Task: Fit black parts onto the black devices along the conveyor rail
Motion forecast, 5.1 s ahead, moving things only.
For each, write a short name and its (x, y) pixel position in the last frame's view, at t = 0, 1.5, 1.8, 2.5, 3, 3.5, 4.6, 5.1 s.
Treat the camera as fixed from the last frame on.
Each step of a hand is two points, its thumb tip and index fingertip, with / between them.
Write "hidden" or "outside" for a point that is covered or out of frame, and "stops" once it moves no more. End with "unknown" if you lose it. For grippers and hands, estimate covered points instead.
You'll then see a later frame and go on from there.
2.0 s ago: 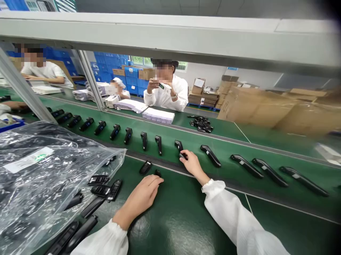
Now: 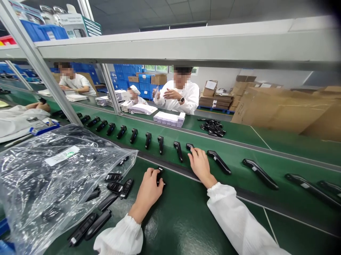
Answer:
black plastic cover: (160, 176) (170, 179) (170, 177) (192, 155) hidden hidden hidden hidden
black plastic cover: hidden hidden hidden hidden (162, 175) (185, 161) hidden hidden
black plastic cover: hidden hidden hidden hidden hidden hidden (163, 184) (170, 173)
left hand: (160, 177)/(160, 172) (169, 181)/(171, 179) (170, 180)/(170, 178) (160, 195)/(160, 181) (161, 178)/(163, 178) (142, 175)/(139, 170) (156, 184)/(161, 174) (154, 192)/(155, 186)
right hand: (189, 154)/(190, 148) (196, 157)/(200, 152) (175, 172)/(169, 172) (195, 160)/(195, 154) (177, 165)/(175, 162) (183, 160)/(182, 157) (162, 190)/(158, 180) (176, 176)/(174, 173)

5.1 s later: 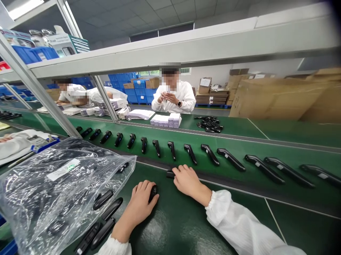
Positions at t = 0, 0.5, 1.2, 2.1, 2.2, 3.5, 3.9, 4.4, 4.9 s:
black plastic cover: (171, 174) (166, 182) (180, 184) (225, 158) (226, 158) hidden hidden hidden hidden
black plastic cover: (153, 192) (162, 187) (166, 179) (205, 173) (209, 175) (200, 188) (191, 230) (230, 166) (235, 166)
black plastic cover: (103, 232) (103, 232) (103, 232) (103, 232) (103, 232) (103, 232) (103, 232) (118, 206) (128, 189)
black plastic cover: (88, 239) (88, 239) (88, 239) (88, 239) (88, 239) (88, 239) (88, 239) (108, 205) (120, 185)
left hand: (157, 195)/(157, 189) (164, 187)/(164, 188) (164, 183)/(164, 182) (205, 172)/(203, 172) (208, 172)/(208, 176) (196, 165)/(201, 169) (176, 181)/(195, 187) unknown
right hand: (177, 177)/(175, 174) (169, 183)/(167, 180) (181, 190)/(179, 185) (226, 161)/(225, 157) (229, 161)/(228, 158) (212, 177)/(204, 167) (199, 231)/(193, 231) (228, 167)/(227, 163) (235, 166)/(234, 161)

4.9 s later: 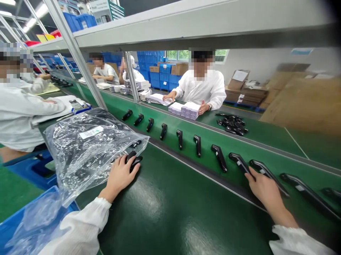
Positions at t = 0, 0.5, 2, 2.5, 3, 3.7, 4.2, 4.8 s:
clear plastic bag of black parts: (91, 149) (91, 149) (91, 149) (91, 149) (91, 149) (91, 149) (81, 147) (72, 159)
black plastic cover: (136, 161) (166, 176) (231, 200) (236, 202) (219, 185) (200, 165) (219, 157) hidden
black plastic cover: (131, 156) (163, 169) (202, 199) hidden hidden hidden hidden hidden
left hand: (138, 164)/(135, 156) (163, 178)/(166, 171) (233, 185)/(230, 177) (226, 200)/(229, 199) (206, 204)/(213, 196) (195, 165)/(194, 162) (128, 160)/(131, 158) (119, 177)/(120, 167)
right hand: (248, 173)/(249, 168) (180, 185)/(179, 174) (236, 168)/(235, 162) (240, 161)/(243, 158) (229, 165)/(228, 159) (205, 168)/(199, 162) (220, 161)/(219, 157) (139, 182)/(131, 177)

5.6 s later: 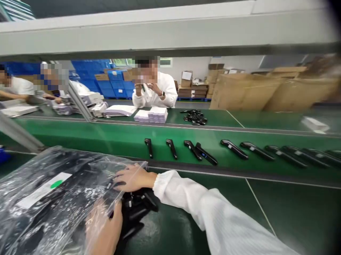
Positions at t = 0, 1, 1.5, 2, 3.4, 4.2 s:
clear plastic bag of black parts: (67, 202) (175, 160) stops
bunch of black plastic covers: (136, 209) (185, 203) (191, 199) stops
black plastic cover: hidden (210, 178) (226, 172) (250, 153) hidden hidden
black plastic cover: hidden hidden hidden (217, 170) (212, 179) (200, 172)
black hair clipper body: (207, 154) (224, 151) (239, 151) (243, 148) (277, 146) (277, 146)
left hand: (126, 203)/(120, 194) (215, 195)/(216, 185) (221, 174)/(218, 177) (217, 172)/(213, 174) (207, 175)/(212, 173) (196, 176)/(201, 168)
right hand: (114, 190)/(113, 185) (223, 156)/(217, 148) (232, 171)/(230, 168) (248, 149)/(242, 147) (238, 164)/(234, 155) (242, 157)/(239, 150)

